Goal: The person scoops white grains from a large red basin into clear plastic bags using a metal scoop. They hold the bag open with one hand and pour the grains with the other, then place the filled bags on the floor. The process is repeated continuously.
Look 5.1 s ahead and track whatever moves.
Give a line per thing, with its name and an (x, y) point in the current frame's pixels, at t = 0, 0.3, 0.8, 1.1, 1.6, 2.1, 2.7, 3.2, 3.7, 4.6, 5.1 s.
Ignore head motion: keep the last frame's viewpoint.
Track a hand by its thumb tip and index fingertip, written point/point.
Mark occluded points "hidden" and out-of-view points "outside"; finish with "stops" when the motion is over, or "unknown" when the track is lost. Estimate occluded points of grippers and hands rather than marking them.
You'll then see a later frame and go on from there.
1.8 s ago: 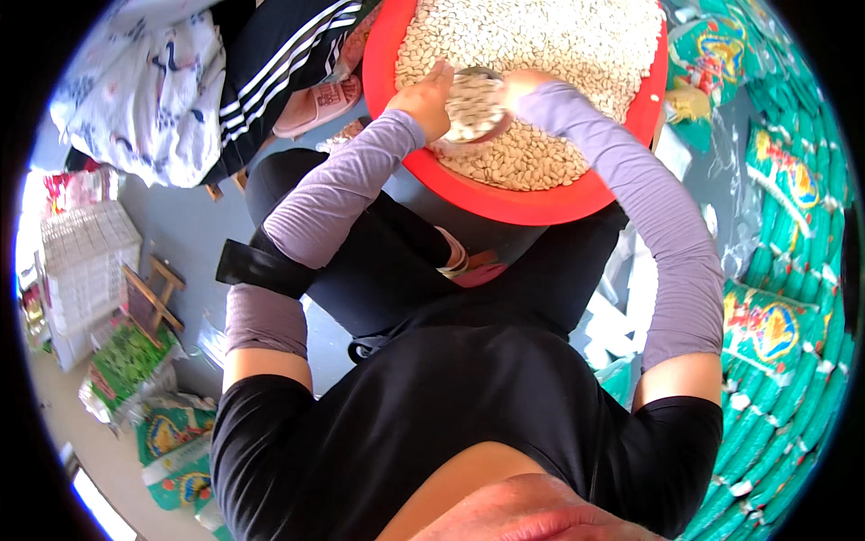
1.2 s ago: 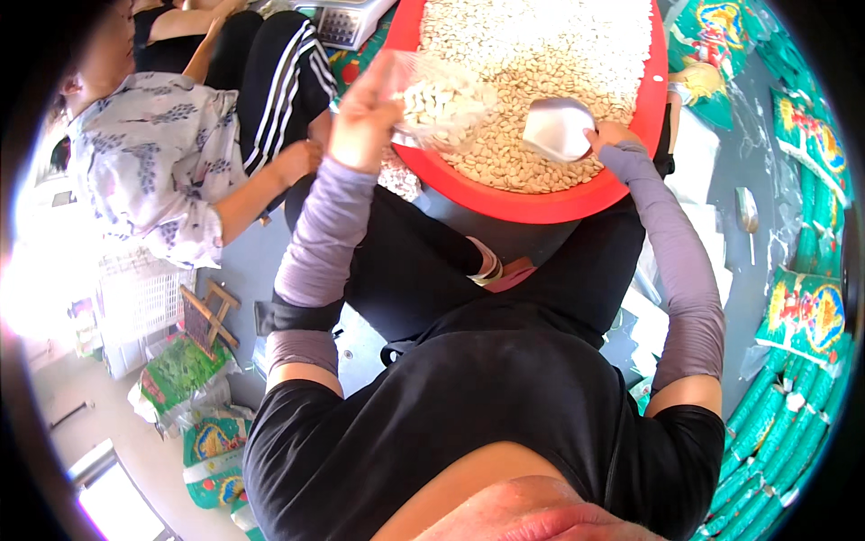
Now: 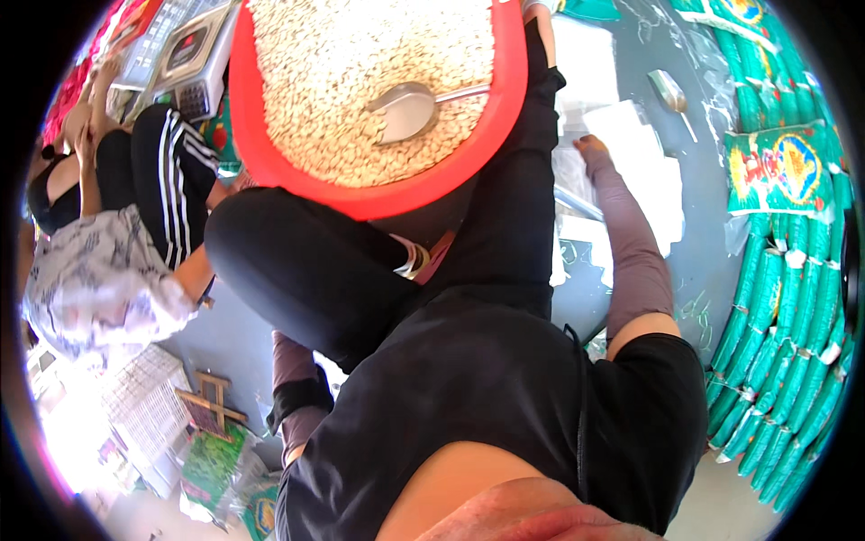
metal scoop: (407, 112) (407, 112) (407, 112) (407, 112) (407, 112) (397, 114) (387, 102) (388, 42) (327, 117) (402, 113) (407, 70)
clear plastic bag: (573, 176) (565, 178) (528, 102) (434, 127) (345, 154) (305, 163) (298, 140) (311, 132) (293, 147) (319, 139) (303, 141)
left hand: (284, 268)/(280, 260) (221, 282)/(218, 272) (313, 169)/(310, 137) (412, 170)/(398, 125) (273, 144)/(278, 144) (252, 141)/(250, 138) (289, 155)/(263, 126) (304, 148)/(272, 116) (338, 138)/(311, 90) (283, 145)/(259, 118) (290, 144)/(266, 114)
right hand: (568, 141)/(577, 136) (546, 180)/(549, 179) (535, 127)/(534, 119) (447, 161)/(431, 145) (424, 160)/(416, 152) (427, 100)/(452, 109) (397, 95)/(416, 101) (417, 45)/(438, 56) (349, 119)/(373, 114) (412, 113)/(425, 111) (433, 50)/(436, 57)

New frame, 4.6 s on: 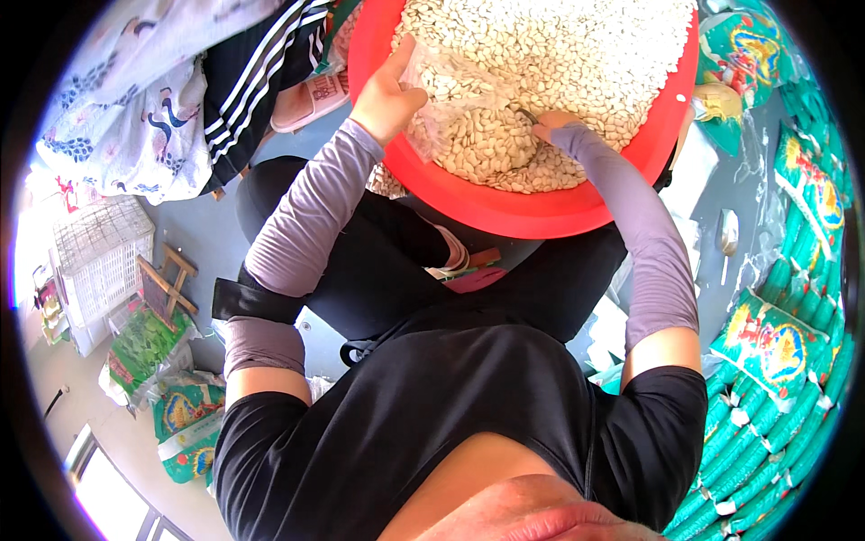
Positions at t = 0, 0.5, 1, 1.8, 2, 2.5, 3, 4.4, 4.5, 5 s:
metal scoop: (520, 116) (561, 90) (441, 67) (546, 135) (540, 128) (540, 128) (540, 128) (540, 128) (540, 128) (571, 119)
clear plastic bag: (470, 119) (454, 107) (432, 99) (249, 192) (181, 268) hidden hidden hidden hidden hidden
clear plastic bag: hidden hidden hidden hidden hidden hidden (606, 258) (511, 165) (490, 157) (454, 143)
clear plastic bag: hidden hidden hidden hidden hidden hidden hidden (546, 291) (554, 284) (561, 263)
left hand: (420, 94)/(405, 44) (429, 99)/(416, 45) (421, 85)/(397, 39) (133, 261)/(117, 169) (124, 321)/(94, 254) (282, 216)/(287, 206) (204, 172)/(198, 137) (498, 179)/(481, 173) (470, 139)/(453, 140) (435, 128)/(437, 115)
right hand: (535, 127)/(544, 130) (602, 96)/(597, 101) (472, 80)/(497, 70) (589, 133)/(607, 117) (645, 150)/(657, 140) (615, 247)/(630, 245) (615, 259)/(613, 263) (552, 236)/(546, 245) (557, 228)/(555, 234) (610, 127)/(616, 129)

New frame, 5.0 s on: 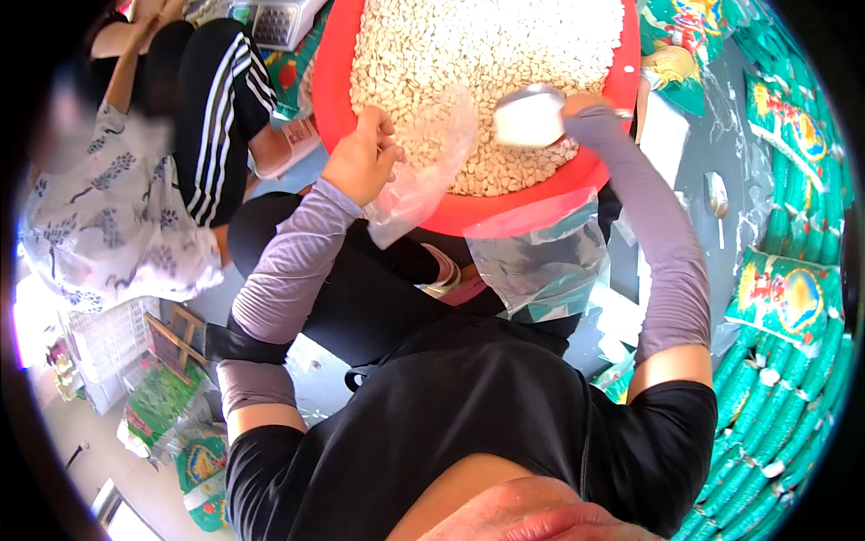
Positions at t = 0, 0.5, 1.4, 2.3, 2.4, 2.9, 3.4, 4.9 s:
metal scoop: (530, 118) (544, 80) (515, 57) (464, 117) (513, 92) (503, 98) (516, 73) (506, 125)
clear plastic bag: (426, 165) (463, 190) (462, 135) (423, 127) (436, 125) (443, 144) (445, 130) (233, 162)
left hand: (394, 149)/(394, 137) (410, 147)/(412, 138) (424, 123)/(426, 114) (375, 107)/(366, 110) (374, 112)/(365, 114) (396, 108)/(381, 112) (387, 98)/(378, 101) (142, 156)/(147, 161)
right hand: (568, 116)/(575, 117) (552, 83)/(562, 86) (551, 71)/(552, 82) (517, 101)/(535, 99) (564, 98)/(577, 96) (521, 99)/(528, 106) (554, 86)/(553, 94) (535, 121)/(545, 130)

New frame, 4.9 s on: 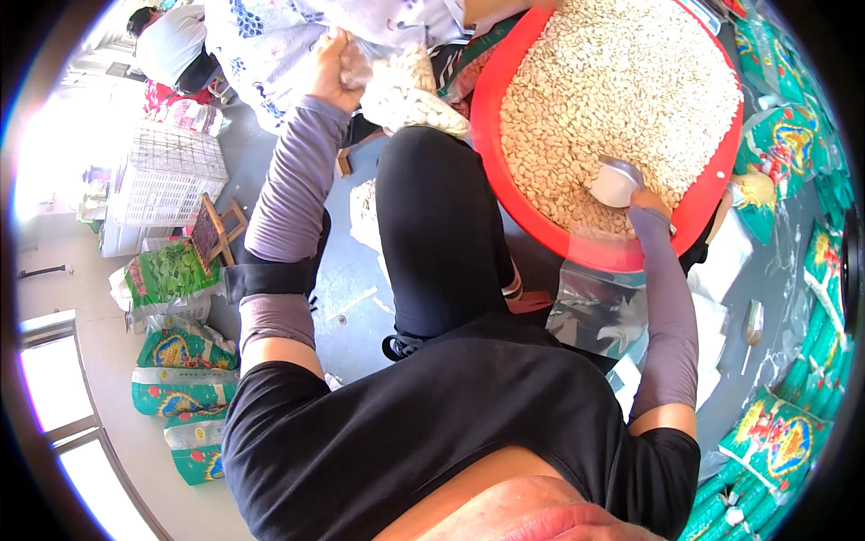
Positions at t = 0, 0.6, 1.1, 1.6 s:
clear plastic bag: (599, 295) (599, 295) (609, 297) (629, 216)
left hand: (343, 34)/(346, 40) (397, 151)/(400, 156) (362, 120)/(369, 101) (569, 145)/(557, 144)
right hand: (636, 191)/(640, 203) (627, 192)/(633, 201) (616, 247)/(621, 238) (652, 167)/(660, 176)

